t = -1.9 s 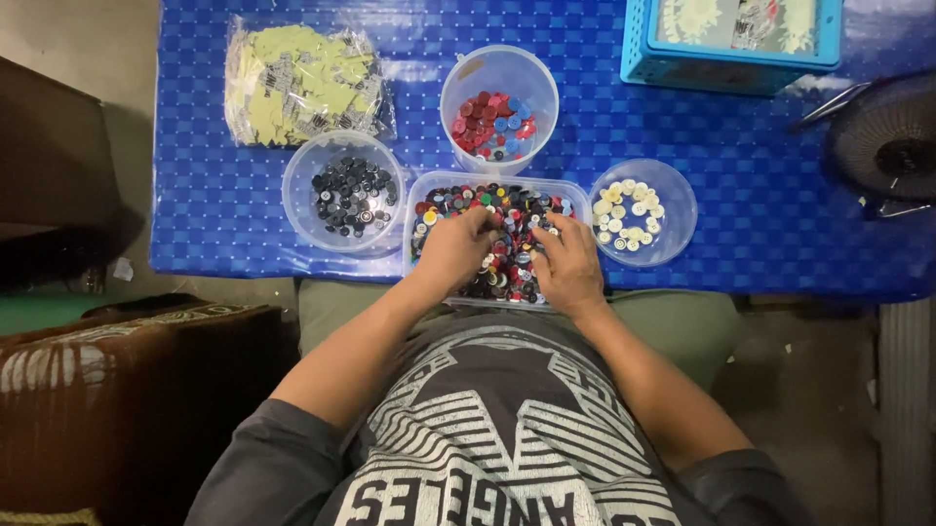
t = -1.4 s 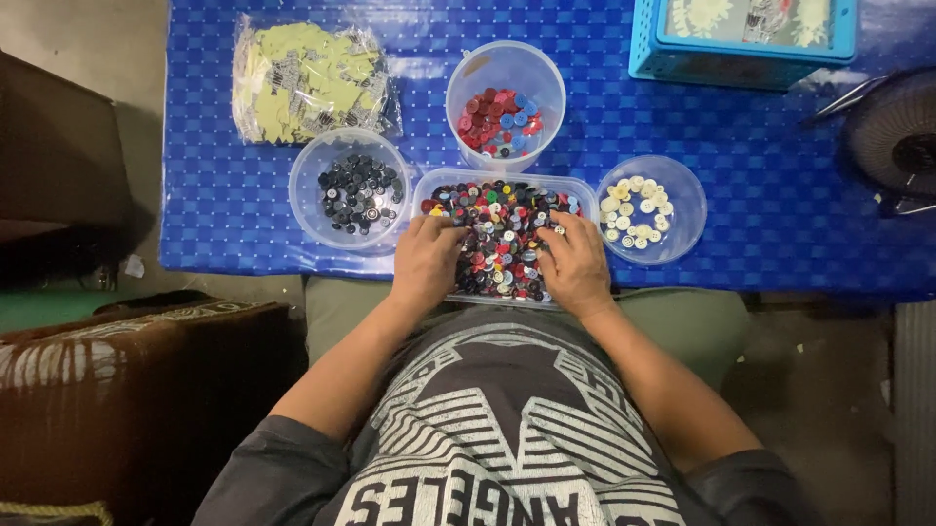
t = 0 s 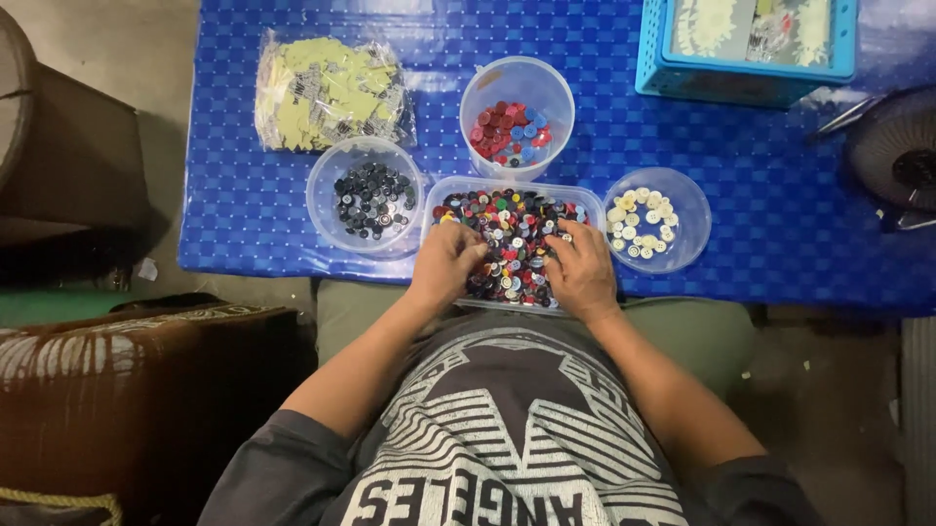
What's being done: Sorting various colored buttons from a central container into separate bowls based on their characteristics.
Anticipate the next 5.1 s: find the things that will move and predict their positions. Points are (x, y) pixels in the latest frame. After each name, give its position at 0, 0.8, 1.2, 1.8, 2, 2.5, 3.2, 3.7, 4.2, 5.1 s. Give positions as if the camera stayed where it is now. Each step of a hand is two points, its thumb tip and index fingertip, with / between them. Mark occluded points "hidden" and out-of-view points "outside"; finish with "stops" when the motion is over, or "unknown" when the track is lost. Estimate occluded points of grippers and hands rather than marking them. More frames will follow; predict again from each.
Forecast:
left hand: (487, 252)/(474, 257) (487, 186)/(483, 171) (475, 253)/(474, 233) (473, 252)/(482, 236) (485, 259)/(489, 241) (492, 260)/(482, 259) (483, 254)/(481, 243) stops
right hand: (546, 254)/(550, 240) (548, 253)/(550, 238) (552, 247)/(555, 221) (530, 263)/(515, 253) (568, 251)/(563, 238) (548, 249)/(550, 245) (554, 218)/(564, 222) (566, 221)/(566, 219) (539, 269)/(550, 267) (562, 187)/(560, 180)

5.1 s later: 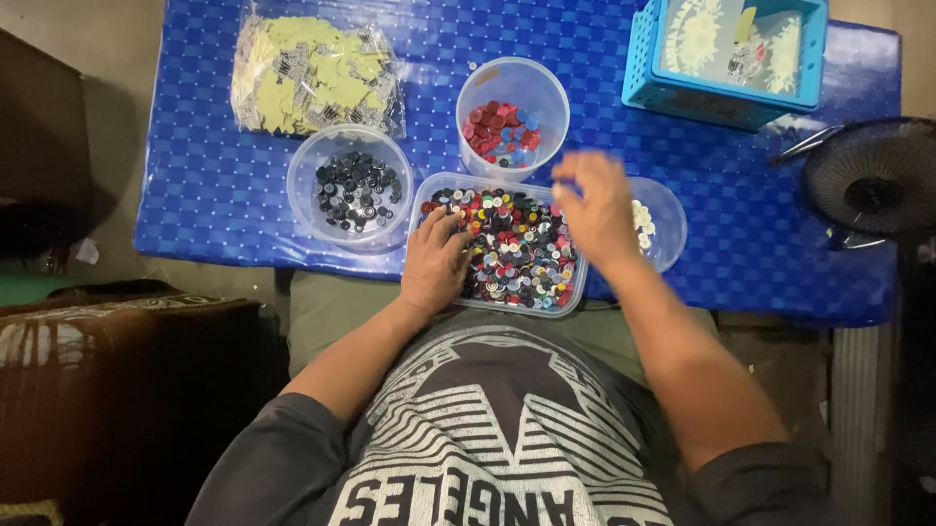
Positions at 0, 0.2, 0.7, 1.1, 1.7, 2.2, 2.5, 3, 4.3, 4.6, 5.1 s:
small black button: hidden hidden (468, 241) (470, 239) (353, 195) hidden hidden hidden hidden hidden hidden
small pale button: hidden hidden hidden hidden hidden hidden hidden hidden (526, 216) (501, 247) (501, 247)
left hand: (469, 250)/(468, 236) (470, 252)/(468, 234) (469, 243)/(467, 242) (466, 232)/(470, 237) (363, 201)/(359, 188) (535, 207)/(544, 183) (462, 233)/(467, 221) (451, 245)/(453, 235) (460, 246)/(462, 235) (501, 251)/(500, 250) (505, 250)/(500, 258)
right hand: (556, 186)/(554, 179) (540, 243)/(541, 236) (532, 251)/(539, 242) (533, 250)/(539, 243) (535, 250)/(540, 244) (534, 248)/(540, 240) (528, 253)/(530, 239) (507, 242)/(515, 245) (537, 222)/(532, 210) (509, 243)/(504, 231) (507, 257)/(501, 244)

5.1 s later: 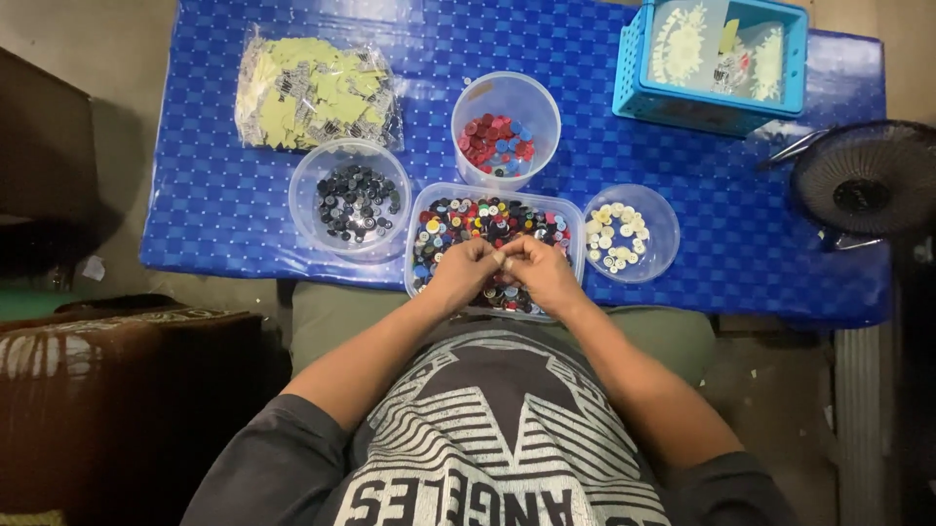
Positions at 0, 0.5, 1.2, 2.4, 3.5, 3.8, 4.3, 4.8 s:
left hand: (502, 258)/(498, 266) (468, 254)/(464, 249) (483, 250)/(486, 244) (498, 242)/(488, 243) (650, 209)/(646, 210) (598, 203)/(597, 202) (516, 208)/(523, 195) (456, 255)/(456, 248)
right hand: (505, 265)/(499, 253) (536, 262)/(533, 258) (515, 254)/(515, 248) (538, 254)/(537, 253) (500, 162)/(500, 144) (511, 204)/(516, 176) (555, 244)/(551, 235) (526, 257)/(521, 247)

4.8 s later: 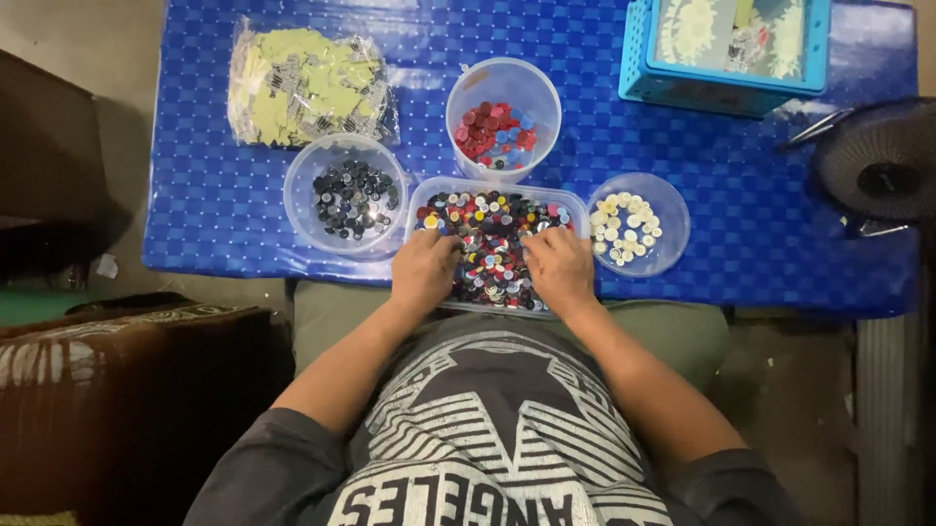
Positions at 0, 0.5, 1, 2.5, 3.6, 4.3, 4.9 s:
left hand: (454, 252)/(454, 246) (456, 249)/(457, 244) (475, 213)/(472, 209) (470, 232)/(469, 225) (458, 246)/(460, 237) (454, 244)/(456, 235) (440, 232)/(444, 227)
right hand: (526, 253)/(522, 243) (507, 242)/(516, 245) (536, 259)/(545, 265) (538, 257)/(545, 264) (575, 246)/(576, 242) (497, 260)/(502, 256) (527, 257)/(532, 257)

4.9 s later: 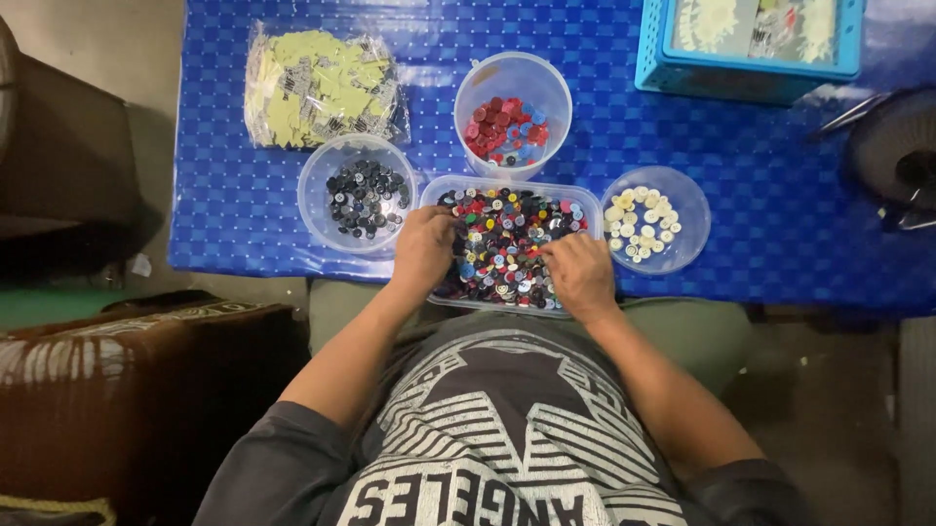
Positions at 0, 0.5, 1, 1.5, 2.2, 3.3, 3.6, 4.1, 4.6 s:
small dark button: hidden hidden (452, 224) (340, 191) hidden hidden hidden hidden hidden
left hand: (452, 229)/(455, 224) (460, 231)/(456, 226) (454, 226)/(461, 230) (349, 207)/(348, 195) (467, 250)/(471, 240) (355, 192)/(353, 192) (359, 200)/(355, 197) (369, 191)/(364, 195) (468, 234)/(467, 220)
right hand: (540, 254)/(544, 254) (540, 253)/(546, 253) (540, 255)/(546, 254) (544, 254)/(548, 254) (690, 230)/(689, 217) (550, 263)/(554, 251) (550, 265)/(553, 251) (548, 263)/(551, 250) (542, 261)/(550, 247)

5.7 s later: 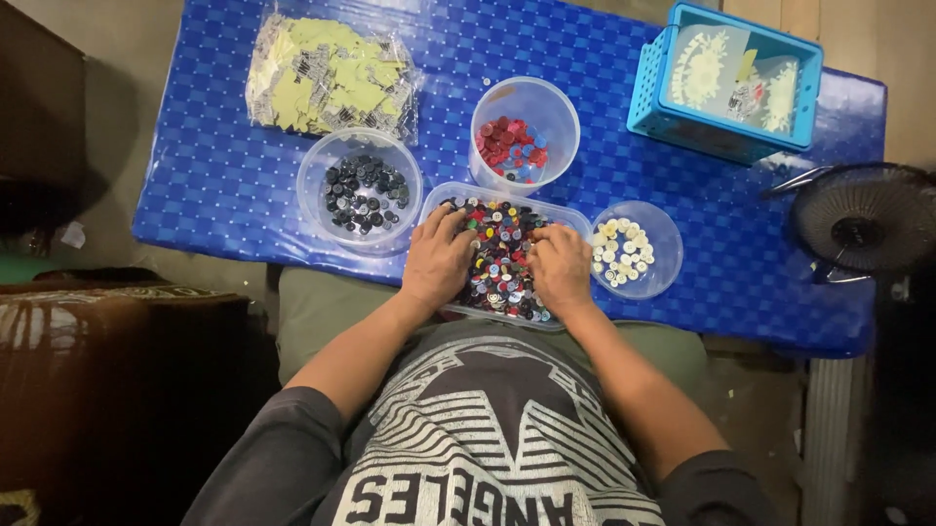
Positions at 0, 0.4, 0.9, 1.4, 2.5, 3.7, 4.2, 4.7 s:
left hand: (473, 241)/(472, 234) (472, 243)/(472, 236) (474, 245)/(474, 238) (471, 239)/(470, 232) (477, 232)/(474, 230) (474, 251)/(466, 246) (398, 204)/(392, 193) (460, 242)/(458, 240)
right hand: (526, 253)/(533, 255) (518, 260)/(527, 257) (571, 205)/(570, 214) (520, 255)/(524, 249) (538, 245)/(543, 252) (537, 235)/(542, 240) (569, 212)/(570, 208) (528, 255)/(531, 252)

